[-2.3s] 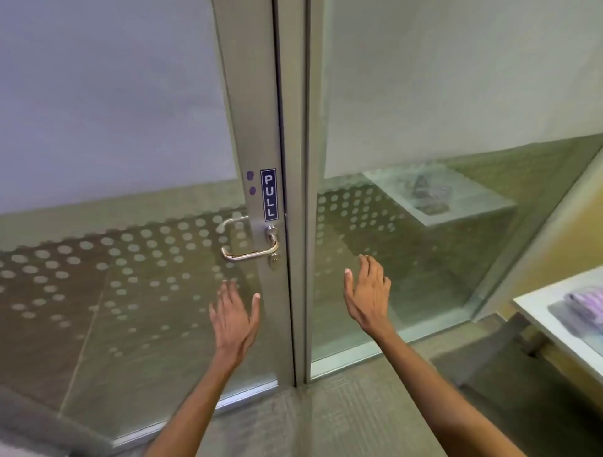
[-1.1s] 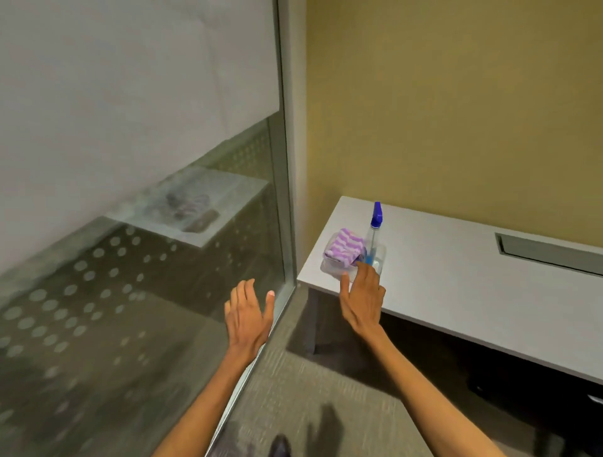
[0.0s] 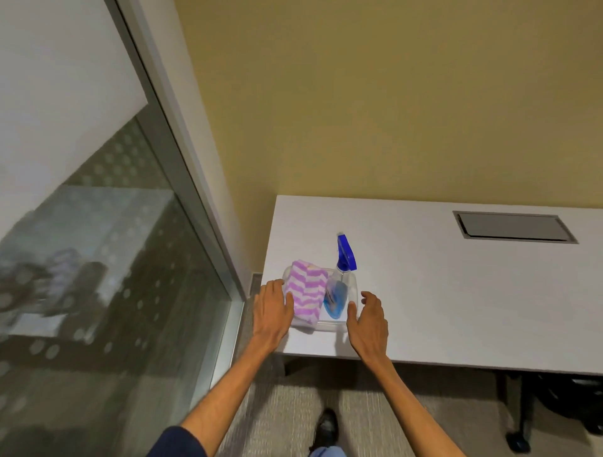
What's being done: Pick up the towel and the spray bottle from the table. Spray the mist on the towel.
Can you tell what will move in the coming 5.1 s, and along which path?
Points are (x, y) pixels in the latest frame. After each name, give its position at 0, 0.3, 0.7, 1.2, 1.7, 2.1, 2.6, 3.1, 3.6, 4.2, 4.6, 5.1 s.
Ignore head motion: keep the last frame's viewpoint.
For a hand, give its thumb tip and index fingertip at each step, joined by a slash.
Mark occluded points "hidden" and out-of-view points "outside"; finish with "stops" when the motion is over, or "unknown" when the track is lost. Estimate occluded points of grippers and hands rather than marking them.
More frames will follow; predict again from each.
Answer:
purple and white chevron towel: (307, 289) (307, 289) (307, 289) (309, 288) (293, 263) (282, 248) (277, 259) (280, 267) (278, 267) (277, 254) (284, 242) (289, 242)
clear spray bottle with blue trigger head: (340, 280) (340, 280) (340, 280) (340, 280) (340, 280) (340, 280) (340, 280) (340, 280) (340, 280) (341, 254) (322, 317) (325, 315)
left hand: (293, 291)/(283, 282) (294, 286)/(285, 280) (297, 283)/(289, 273) (300, 280)/(290, 278) (281, 248)/(286, 250) (275, 243)/(284, 246) (267, 236)/(279, 244) (276, 257)/(280, 257) (274, 251)/(278, 256) (269, 237)/(279, 241) (274, 221)/(284, 230) (279, 219)/(288, 227)
right hand: (350, 302)/(361, 294) (333, 305)/(334, 310) (311, 293)/(318, 292) (307, 292)/(318, 291) (297, 267)/(310, 262) (290, 250)/(302, 242) (290, 261)/(298, 249) (299, 274)/(310, 265) (332, 272)/(357, 248) (326, 216)/(329, 216) (304, 239)/(292, 246) (295, 244)/(307, 272)

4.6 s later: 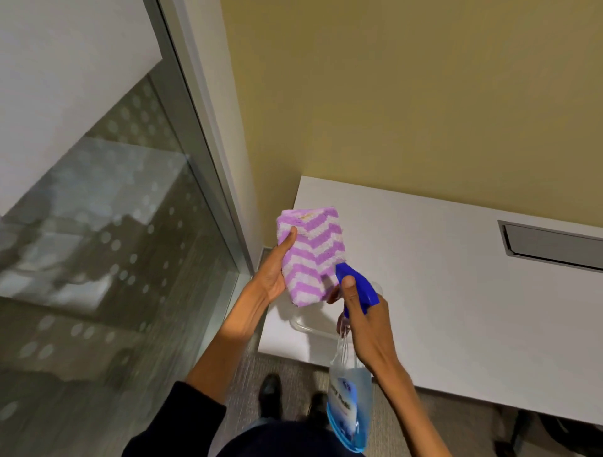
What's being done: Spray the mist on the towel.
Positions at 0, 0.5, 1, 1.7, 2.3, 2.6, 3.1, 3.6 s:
purple and white chevron towel: (313, 255) (318, 256) (321, 260) (315, 255) (312, 252) (304, 257) (287, 274) (293, 277)
clear spray bottle with blue trigger head: (351, 363) (354, 355) (349, 358) (351, 372) (358, 377) (371, 330) (353, 290) (356, 291)
left hand: (306, 233)/(313, 236) (312, 233)/(319, 234) (315, 237)/(322, 235) (308, 233)/(317, 233) (304, 229)/(312, 229) (295, 234)/(306, 235) (276, 254)/(288, 252) (270, 258)/(289, 259)
right hand: (348, 279)/(328, 277) (332, 276)/(341, 310) (339, 274)/(345, 311) (322, 289)/(340, 325) (328, 298)/(342, 334) (365, 272)/(372, 298) (354, 259)/(360, 257) (354, 262)/(362, 260)

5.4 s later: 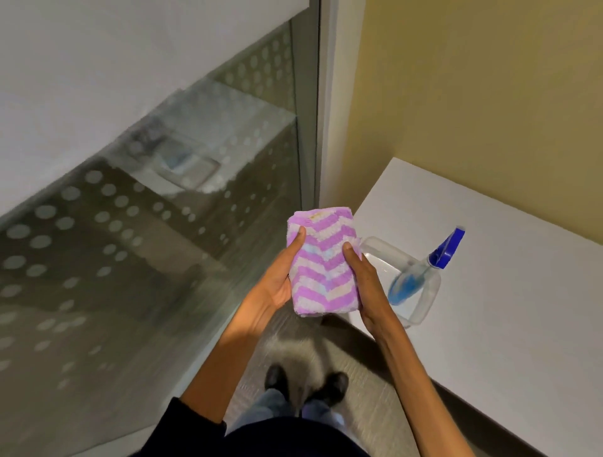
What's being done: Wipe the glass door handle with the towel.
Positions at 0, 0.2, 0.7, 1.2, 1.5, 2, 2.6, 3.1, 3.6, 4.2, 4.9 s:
purple and white chevron towel: (323, 261) (293, 278) (152, 412) outside outside outside hidden hidden hidden hidden hidden
left hand: (318, 236)/(329, 243) (275, 248)/(292, 253) (105, 379)/(150, 362) outside outside unknown
right hand: (338, 250)/(318, 257) (304, 270)/(286, 271) (149, 410)/(156, 392) outside outside unknown

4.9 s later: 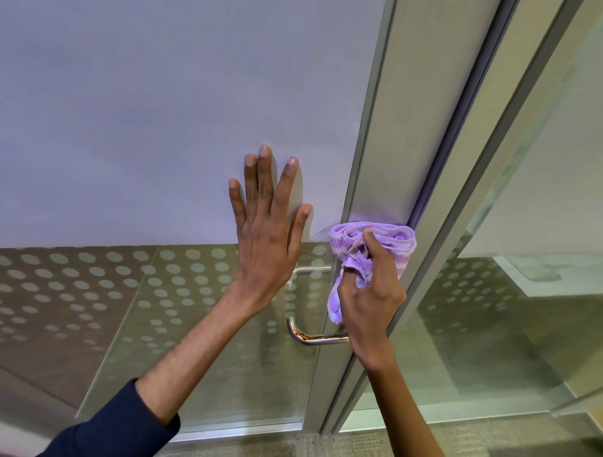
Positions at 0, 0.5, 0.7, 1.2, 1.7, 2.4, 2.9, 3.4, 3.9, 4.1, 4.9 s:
purple and white chevron towel: (366, 256) (354, 275) (347, 285) (495, 335) (416, 367) (330, 303) (348, 275) (429, 363) (412, 346) (397, 333) (357, 322)
right hand: (359, 264)/(368, 230) (354, 289)/(347, 260) (339, 286)/(335, 261) (548, 305)/(527, 279) (459, 330)/(416, 324) (341, 286)/(343, 279) (354, 253)/(363, 254) (426, 349)/(421, 326) (413, 357)/(413, 318) (398, 343)/(403, 310) (355, 324)/(362, 312)

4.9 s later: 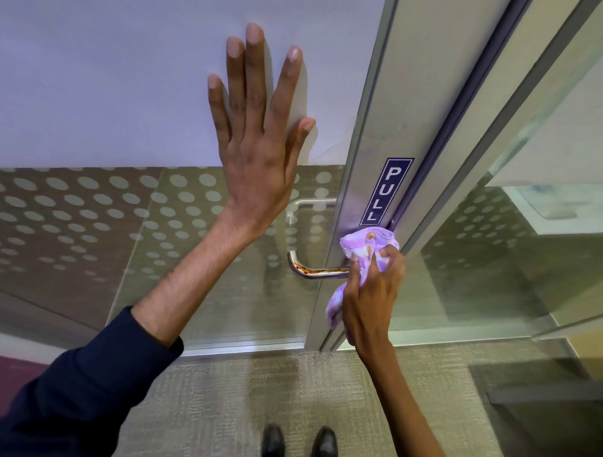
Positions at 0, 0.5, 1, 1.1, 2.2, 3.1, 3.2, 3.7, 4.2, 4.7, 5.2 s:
purple and white chevron towel: (363, 256) (357, 261) (305, 268) (299, 268) (369, 245) (354, 260) (349, 264) (251, 291) (359, 265) (361, 261) (305, 289)
left hand: (300, 112)/(273, 49) (305, 109)/(275, 48) (302, 112)/(276, 48) (303, 111)/(276, 48) (301, 111)/(273, 45) (303, 109)/(277, 47) (304, 109)/(278, 46) (303, 111)/(279, 46) (289, 117)/(278, 54) stops
right hand: (360, 258)/(368, 246) (346, 267)/(355, 264) (289, 282)/(312, 253) (283, 284)/(305, 254) (374, 260)/(374, 239) (357, 277)/(359, 254) (349, 280)/(356, 254) (257, 303)/(258, 277) (360, 268)/(362, 260) (365, 262)/(367, 250) (307, 300)/(313, 268)

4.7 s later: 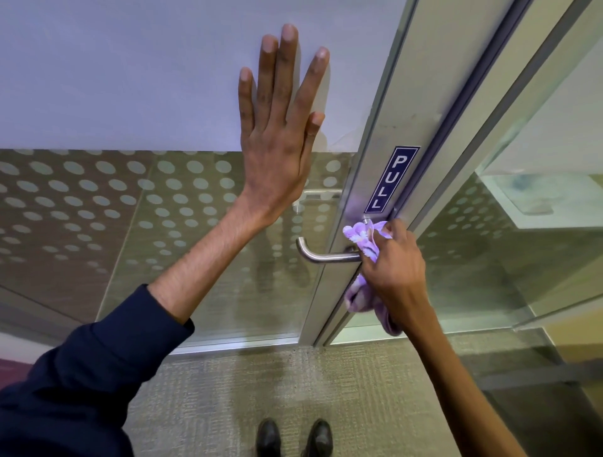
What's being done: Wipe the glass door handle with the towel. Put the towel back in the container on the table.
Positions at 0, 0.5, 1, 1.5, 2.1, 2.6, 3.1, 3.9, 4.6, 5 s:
purple and white chevron towel: (366, 247) (315, 272) (315, 263) (322, 270) (287, 295) (382, 301) (530, 355) outside outside outside
left hand: (311, 104)/(302, 46) (309, 105)/(302, 48) (309, 106)/(302, 47) (312, 107)/(304, 45) (329, 115)/(307, 47) (339, 122)/(320, 58) (498, 294)/(496, 278) outside outside outside
right hand: (370, 247)/(371, 236) (317, 283)/(321, 253) (302, 278)/(296, 250) (274, 268)/(273, 266) (295, 292)/(275, 266) (390, 253)/(388, 241) (594, 307)/(563, 291) outside outside outside

